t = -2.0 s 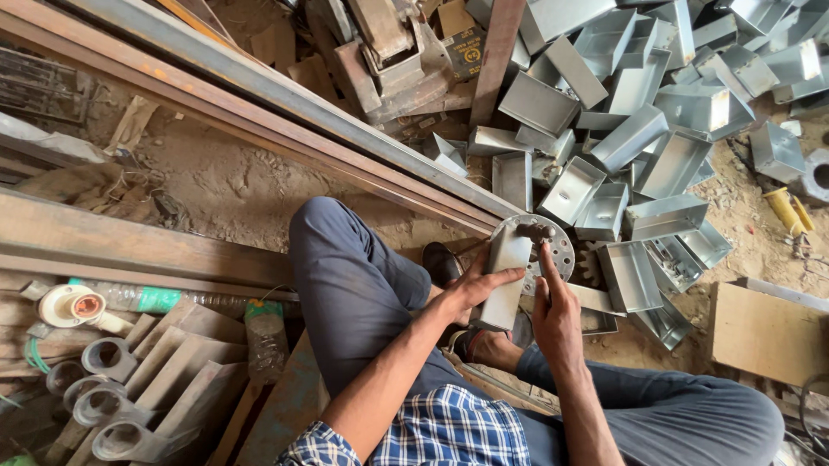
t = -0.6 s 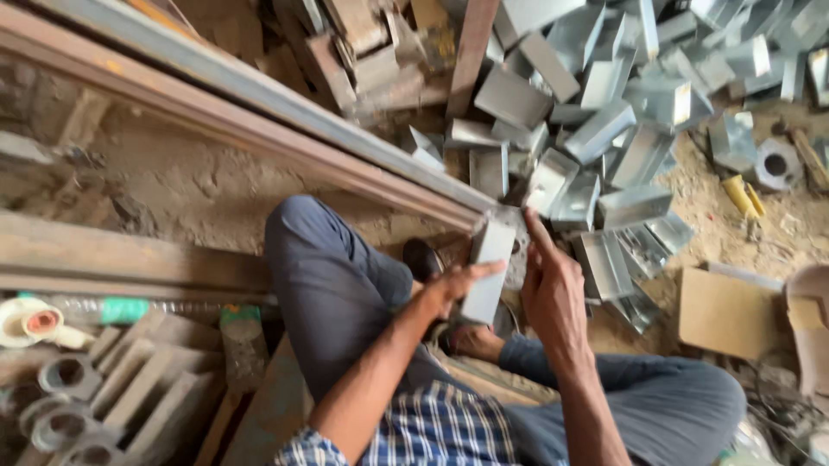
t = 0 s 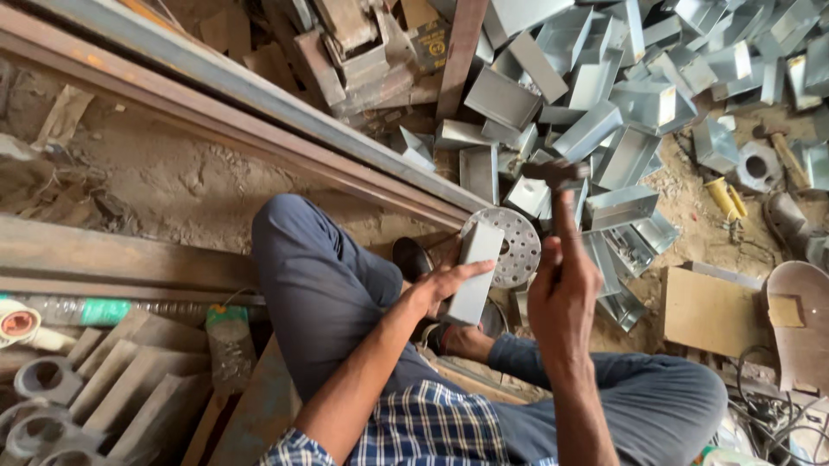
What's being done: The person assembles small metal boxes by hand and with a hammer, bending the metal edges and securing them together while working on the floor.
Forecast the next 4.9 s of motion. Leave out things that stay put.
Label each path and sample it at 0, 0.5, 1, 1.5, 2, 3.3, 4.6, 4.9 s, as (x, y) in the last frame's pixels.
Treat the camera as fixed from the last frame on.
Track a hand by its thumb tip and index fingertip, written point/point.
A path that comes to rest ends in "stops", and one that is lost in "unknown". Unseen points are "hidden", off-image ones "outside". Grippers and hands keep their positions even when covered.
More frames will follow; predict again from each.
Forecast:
small sheet-metal box: (474, 272) (469, 273) (473, 272) (467, 266) (471, 264) (465, 268) (486, 229) (491, 227)
metal-handled hammer: (563, 207) (544, 232) (523, 271) (519, 270) (574, 231) (500, 238) (572, 251) (546, 250)
left hand: (488, 264)/(484, 277) (487, 263)/(485, 265) (487, 266)/(483, 257) (480, 263)/(460, 243) (483, 256)/(450, 246) (479, 252)/(468, 251) (497, 262)/(482, 197) (495, 260)/(479, 195)
right hand: (545, 244)/(555, 203) (535, 261)/(541, 221) (520, 287)/(533, 252) (519, 288)/(526, 280) (572, 253)/(558, 265) (504, 240)/(508, 255) (579, 267)/(575, 277) (558, 265)/(554, 277)

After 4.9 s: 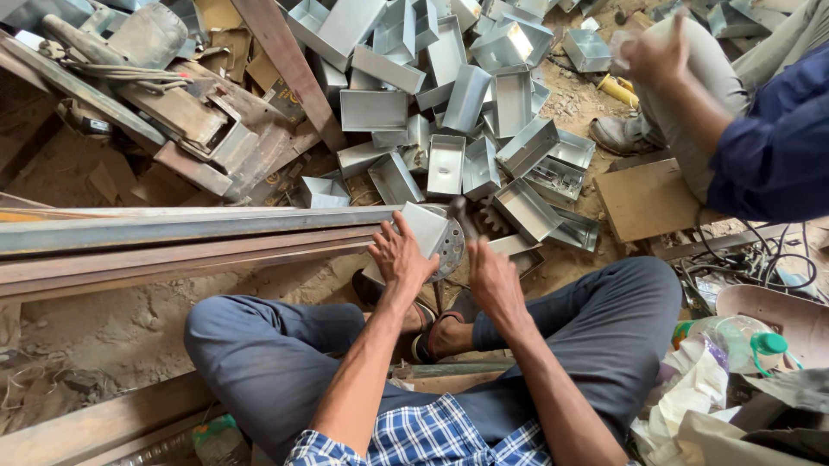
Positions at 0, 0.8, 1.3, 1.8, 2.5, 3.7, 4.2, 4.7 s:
small sheet-metal box: (417, 233) (412, 249) (412, 249) (412, 249) (408, 254) (397, 264) stops
metal-handled hammer: (466, 230) (476, 252) (476, 257) (471, 256) (410, 265) (410, 284) stops
left hand: (434, 261)/(389, 212) (534, 353)/(548, 280) outside/(658, 439) outside (433, 311)/(376, 262) outside/(576, 437) (570, 438)/(564, 415) (526, 419)/(529, 404)
right hand: (473, 242)/(479, 253) (475, 262)/(481, 261) (476, 262)/(482, 263) (477, 259)/(485, 265) (430, 261)/(424, 246) (462, 216)/(458, 190) (458, 204)/(453, 184) (496, 149)/(494, 132)

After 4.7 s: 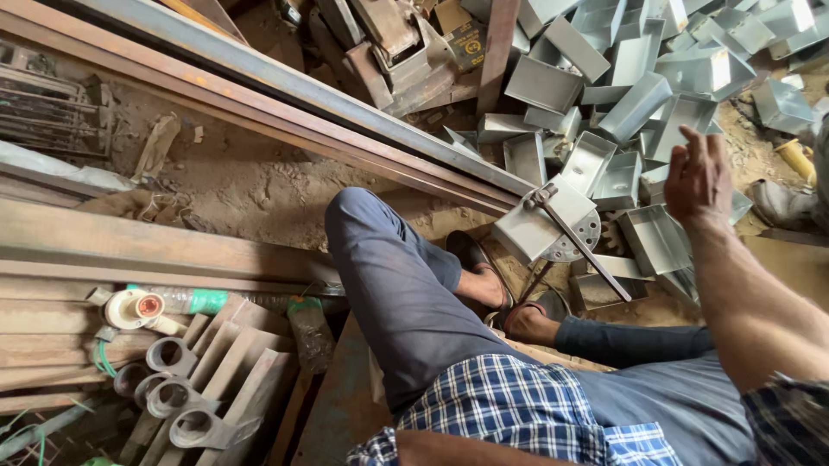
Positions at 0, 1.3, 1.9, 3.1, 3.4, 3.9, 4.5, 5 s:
metal-handled hammer: (573, 237) (573, 237) (573, 237) (561, 221) stops
left hand: (672, 380)/(680, 368) (493, 152)/(505, 150) (531, 224)/(507, 193) (536, 261)/(504, 195) stops
right hand: (684, 146)/(686, 131) (369, 458)/(288, 419) (552, 253)/(546, 215) (577, 262)/(576, 216) (571, 259)/(575, 216) stops

